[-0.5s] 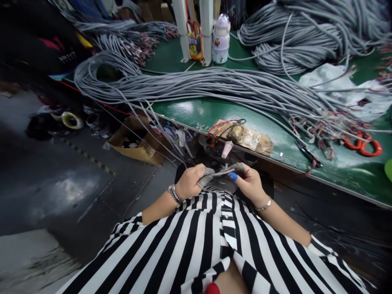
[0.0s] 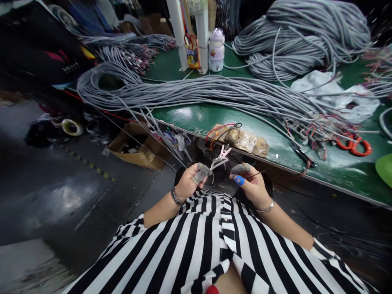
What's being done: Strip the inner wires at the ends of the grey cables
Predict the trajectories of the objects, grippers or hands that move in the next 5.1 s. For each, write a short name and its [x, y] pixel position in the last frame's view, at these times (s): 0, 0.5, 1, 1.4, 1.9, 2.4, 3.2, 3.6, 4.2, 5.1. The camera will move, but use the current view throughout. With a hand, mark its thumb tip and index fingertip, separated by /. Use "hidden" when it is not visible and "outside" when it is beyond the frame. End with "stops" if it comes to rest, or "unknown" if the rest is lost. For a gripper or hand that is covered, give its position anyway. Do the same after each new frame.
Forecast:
grey cable with coloured inner wires: [212, 168] [219, 185] [213, 166] [219, 161] [210, 178] [214, 186] [215, 190] [203, 174] [206, 187] [220, 162]
left hand: [207, 172]/[209, 174] [213, 183]/[213, 188] [208, 169]/[209, 167] [216, 163]/[216, 164] [206, 180]/[206, 181] [211, 188]/[209, 190] [213, 194]/[210, 195] [200, 179]/[200, 181] [202, 186]/[203, 187] [219, 163]/[217, 165]
right hand: [235, 177]/[235, 171] [224, 183]/[221, 185] [237, 150]/[229, 161] [230, 143]/[222, 156] [231, 168]/[227, 171] [229, 178]/[231, 184] [231, 171]/[235, 175] [232, 178]/[226, 170] [231, 165]/[231, 170] [230, 143]/[228, 155]

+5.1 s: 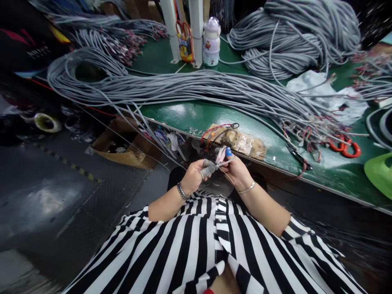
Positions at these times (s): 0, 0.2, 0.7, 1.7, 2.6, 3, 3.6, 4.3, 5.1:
grey cable with coloured inner wires: [217, 166] [218, 167] [209, 191] [215, 168] [209, 189] [207, 182] [215, 167] [203, 188] [211, 187]
left hand: [216, 168]/[213, 169] [217, 169]/[214, 171] [205, 193]/[205, 193] [214, 169]/[212, 170] [209, 193]/[207, 191] [203, 185]/[204, 183] [212, 169]/[212, 169] [201, 194]/[200, 192] [212, 189]/[209, 188]
right hand: [228, 146]/[225, 158] [228, 146]/[224, 159] [233, 154]/[226, 163] [230, 146]/[219, 157] [213, 185]/[215, 187] [229, 153]/[226, 162] [227, 144]/[219, 157] [227, 171]/[218, 180] [233, 185]/[233, 181]

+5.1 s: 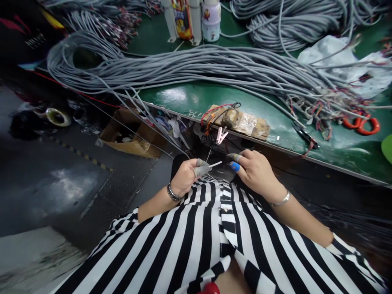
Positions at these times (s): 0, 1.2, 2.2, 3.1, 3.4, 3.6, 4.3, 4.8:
black snips with red strap: [306, 137] [306, 137] [306, 137] [306, 137] [306, 137] [306, 137] [306, 135] [240, 161]
small thin stripping blade: [229, 163] [220, 168] [220, 161] hidden hidden hidden hidden hidden
left hand: [211, 168]/[208, 168] [210, 171]/[208, 171] [215, 177]/[213, 176] [207, 171]/[207, 170] [211, 169]/[209, 167] [209, 168]/[213, 166] [212, 165]/[210, 166] [214, 165]/[212, 169]
right hand: [233, 164]/[233, 161] [225, 169]/[230, 174] [226, 162]/[229, 168] [222, 163]/[219, 168] [220, 168]/[222, 176] [216, 176]/[219, 182] [309, 140]/[310, 135] [247, 167]/[246, 162]

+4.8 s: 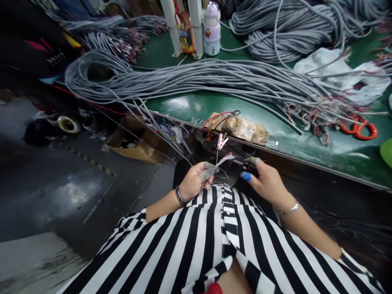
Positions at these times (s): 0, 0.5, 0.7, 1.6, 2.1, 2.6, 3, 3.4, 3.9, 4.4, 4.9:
grey cable with coloured inner wires: [216, 167] [216, 169] [218, 171] [218, 172] [217, 174] [213, 178] [217, 178] [211, 168] [215, 174] [214, 175] [210, 163]
black snips with red strap: [240, 165] [231, 172] [229, 174] [230, 166] [229, 167] [225, 166] [226, 171] [229, 166] [222, 176] [221, 176] [257, 151]
left hand: [215, 169]/[214, 173] [215, 171]/[213, 173] [217, 174]/[215, 175] [218, 179]/[215, 174] [215, 177]/[213, 180] [210, 180]/[214, 180] [216, 183]/[213, 184] [208, 170]/[208, 173] [213, 176]/[211, 178] [216, 179]/[212, 178] [213, 168]/[213, 163]
right hand: [247, 171]/[247, 166] [235, 176]/[243, 181] [232, 177]/[239, 182] [220, 170]/[224, 170] [222, 173]/[220, 169] [220, 174]/[218, 175] [217, 179]/[218, 173] [232, 169]/[227, 162] [221, 178]/[224, 179] [220, 179]/[227, 182] [260, 156]/[258, 154]

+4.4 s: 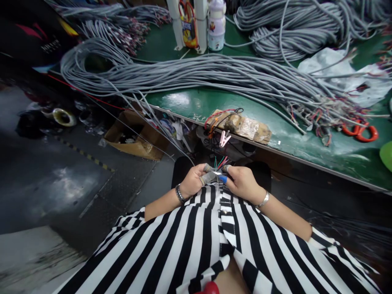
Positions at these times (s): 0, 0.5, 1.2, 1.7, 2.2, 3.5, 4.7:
grey cable with coloured inner wires: [216, 172] [212, 160] [195, 114] hidden hidden hidden hidden
grey cable: [289, 120] [289, 120] [289, 120] [206, 85] outside [195, 183] [208, 170]
black snips with red strap: [223, 174] [260, 150] [294, 138] [293, 137] [294, 137] [297, 142] [299, 142]
left hand: [218, 177]/[213, 176] [214, 166]/[214, 161] [196, 106]/[197, 101] [203, 96]/[195, 93] outside [192, 190]/[191, 195] [207, 173]/[210, 171]
right hand: [222, 176]/[228, 180] [262, 155]/[260, 153] [299, 138]/[302, 140] [302, 138]/[305, 137] [307, 138]/[308, 139] [277, 157]/[272, 152] [234, 170]/[236, 169]

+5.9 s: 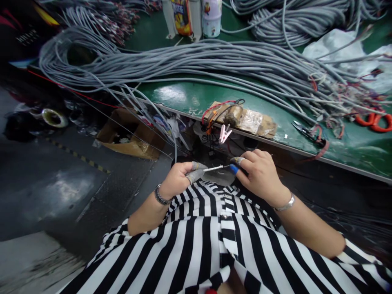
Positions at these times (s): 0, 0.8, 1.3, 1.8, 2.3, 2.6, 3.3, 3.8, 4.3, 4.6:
grey cable: [206, 170] [209, 171] [209, 172] [210, 171] [210, 169] [210, 166] [217, 175] stops
small thin stripping blade: [227, 166] [225, 168] [227, 173] [228, 163] [224, 176] [230, 168] [238, 171] [232, 172] stops
left hand: [205, 173]/[207, 170] [208, 175]/[210, 172] [209, 175]/[211, 172] [210, 176]/[213, 172] [208, 173]/[208, 173] [211, 171]/[211, 175] [210, 178]/[214, 177] [210, 178]/[212, 178] [210, 178]/[210, 181] [209, 178]/[209, 181]
right hand: [234, 168]/[239, 167] [232, 170]/[233, 168] [234, 174]/[230, 174] [236, 169]/[233, 168] [234, 178]/[230, 178] [241, 171]/[235, 169] [247, 176]/[247, 175] [242, 174]/[242, 177] stops

